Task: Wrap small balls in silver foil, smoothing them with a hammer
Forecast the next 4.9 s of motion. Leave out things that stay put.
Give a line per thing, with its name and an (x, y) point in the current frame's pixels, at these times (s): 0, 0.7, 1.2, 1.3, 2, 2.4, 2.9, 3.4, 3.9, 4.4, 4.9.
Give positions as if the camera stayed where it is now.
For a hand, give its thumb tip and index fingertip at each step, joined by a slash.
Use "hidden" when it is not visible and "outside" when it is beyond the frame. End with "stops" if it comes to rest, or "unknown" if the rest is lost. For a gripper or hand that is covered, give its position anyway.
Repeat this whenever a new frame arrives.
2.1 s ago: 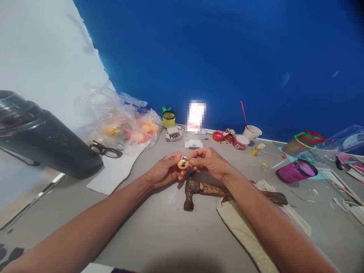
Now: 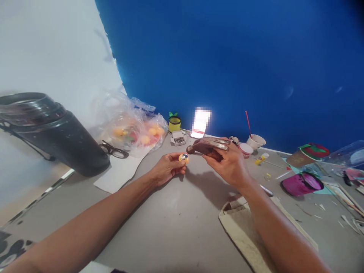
small yellow ball with silver patch: (184, 159) (174, 154) hidden hidden hidden hidden (167, 156) (176, 159) (182, 162) (182, 165) (182, 165)
claw hammer with wooden handle: (219, 149) (218, 184) (217, 183) (218, 182) (218, 182) (214, 194) (211, 195) stops
small open box of silver tacks: (179, 140) (179, 140) (179, 140) (180, 141) (181, 151) (179, 163) (175, 157) stops
left hand: (189, 164)/(190, 158) (180, 154)/(177, 151) (177, 141)/(176, 142) (179, 141)/(177, 142) (174, 154)/(174, 158) (171, 163)/(172, 167) (169, 161)/(171, 163) (187, 165)/(185, 164) (189, 166)/(190, 157) (189, 171)/(187, 159) (189, 173)/(187, 161)
right hand: (204, 156)/(201, 147) (199, 184)/(205, 181) (199, 184)/(203, 184) (199, 184)/(203, 184) (199, 185)/(203, 182) (196, 202)/(200, 194) (193, 182)/(191, 184) (188, 167)/(191, 167) (194, 160)/(198, 162) (190, 165)/(191, 165) (189, 167)/(190, 167)

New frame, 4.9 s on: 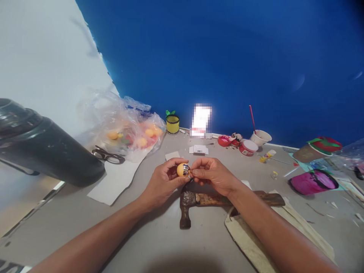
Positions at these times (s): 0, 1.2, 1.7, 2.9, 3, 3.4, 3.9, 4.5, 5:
small yellow ball with silver patch: (183, 170) (184, 172) (183, 172) (176, 164) (177, 163) (178, 166) (180, 166) (172, 160) (160, 155)
claw hammer with wooden handle: (214, 199) (214, 199) (214, 199) (215, 158) (220, 154) (217, 153) (219, 155) (221, 194) (213, 194)
left hand: (191, 179)/(188, 164) (192, 181)/(188, 166) (192, 181)/(187, 166) (184, 170)/(184, 160) (184, 170)/(182, 159) (185, 175)/(182, 162) (187, 175)/(183, 161) (180, 166)/(177, 152) (170, 157)/(167, 154)
right hand: (190, 173)/(192, 171) (190, 175)/(191, 172) (188, 175)/(191, 172) (208, 159)/(204, 157) (210, 158)/(206, 155) (212, 156)/(206, 155) (212, 161)/(211, 163) (208, 201)/(207, 196) (200, 197)/(200, 193)

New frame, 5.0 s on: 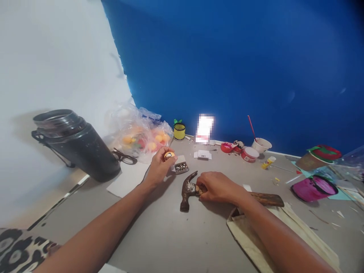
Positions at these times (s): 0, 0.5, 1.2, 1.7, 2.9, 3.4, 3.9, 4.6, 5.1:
small yellow ball with silver patch: (169, 156) (173, 157) (176, 159) (180, 163) (187, 175) (191, 168) stops
left hand: (177, 158)/(175, 156) (182, 167)/(181, 173) (183, 162)/(185, 163) (193, 166)/(189, 170) (195, 171)/(196, 176) (197, 173)/(197, 163) (195, 173)/(191, 161) (197, 173)/(192, 162) (197, 175)/(191, 164)
right hand: (204, 197)/(204, 193) (204, 195)/(203, 192) (197, 198)/(202, 189) (195, 171)/(194, 170) (195, 170)/(197, 170) (203, 158)/(202, 162) (200, 165)/(200, 163) (197, 168)/(198, 168) (195, 169)/(196, 169)

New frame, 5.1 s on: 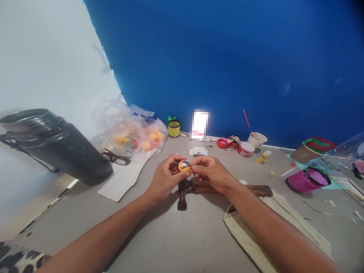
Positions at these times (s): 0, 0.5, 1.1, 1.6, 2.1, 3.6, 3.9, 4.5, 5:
small yellow ball with silver patch: (184, 166) (184, 167) (179, 159) (177, 160) (179, 165) hidden (173, 159) (180, 170) (184, 171)
claw hammer with wooden handle: (210, 189) (210, 189) (211, 189) (221, 149) (216, 159) (214, 189) (213, 189) (211, 192) (211, 192)
left hand: (192, 173)/(186, 162) (191, 174)/(185, 164) (185, 165)/(181, 154) (183, 162)/(180, 156) (185, 166)/(184, 159) (179, 162)/(178, 164) (180, 161)/(179, 163) (193, 167)/(190, 170) (190, 175)/(196, 163)
right hand: (189, 168)/(191, 167) (188, 168)/(191, 168) (193, 195)/(195, 184) (209, 154)/(206, 150) (205, 155)/(203, 155) (196, 198)/(197, 187) (194, 181)/(194, 180) (191, 168)/(186, 163) (196, 161)/(193, 162)

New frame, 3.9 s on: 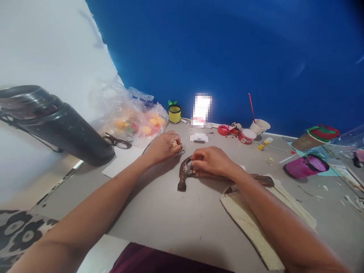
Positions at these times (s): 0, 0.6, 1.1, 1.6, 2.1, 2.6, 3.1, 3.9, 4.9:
small yellow ball with silver patch: (173, 143) (180, 153) (183, 154) (185, 149) (184, 148) (184, 150) (184, 151) (179, 142) (180, 144)
claw hammer with wooden handle: (212, 172) (209, 174) (209, 174) (209, 174) (209, 174) (209, 174) (209, 174) (210, 174) (216, 136)
left hand: (179, 146)/(179, 148) (192, 150)/(189, 154) (189, 157)/(196, 146) (193, 156)/(192, 143) (192, 155)/(188, 145) (190, 159)/(186, 149) (190, 159)/(186, 149) (185, 148)/(182, 137) (186, 149)/(183, 142)
right hand: (193, 164)/(193, 163) (191, 152)/(186, 146) (196, 144)/(192, 146) (192, 147)/(193, 148) (190, 149)/(192, 150) (189, 150)/(192, 152) (189, 151)/(191, 153) (202, 181)/(200, 172) (204, 142)/(203, 138)

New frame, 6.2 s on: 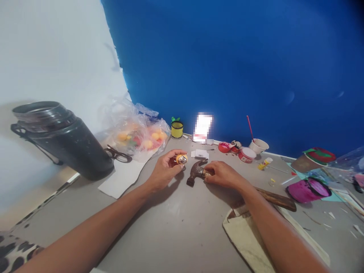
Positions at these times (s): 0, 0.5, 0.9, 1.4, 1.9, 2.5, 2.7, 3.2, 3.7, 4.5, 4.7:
small yellow ball with silver patch: (181, 159) (170, 157) (171, 159) (173, 161) (174, 163) (184, 175) (183, 174) (186, 167) stops
left hand: (186, 166)/(186, 155) (174, 153)/(175, 156) (181, 166)/(182, 168) (183, 167)/(181, 170) (181, 163)/(181, 166) (190, 176)/(190, 173) (192, 178)/(191, 174) (193, 175)/(192, 162) stops
right hand: (208, 178)/(211, 179) (208, 180)/(211, 179) (208, 180)/(211, 179) (208, 180)/(210, 179) (205, 176)/(206, 174) (191, 176)/(193, 174) (192, 176)/(191, 175) (195, 165)/(197, 168) (192, 169)/(194, 170) stops

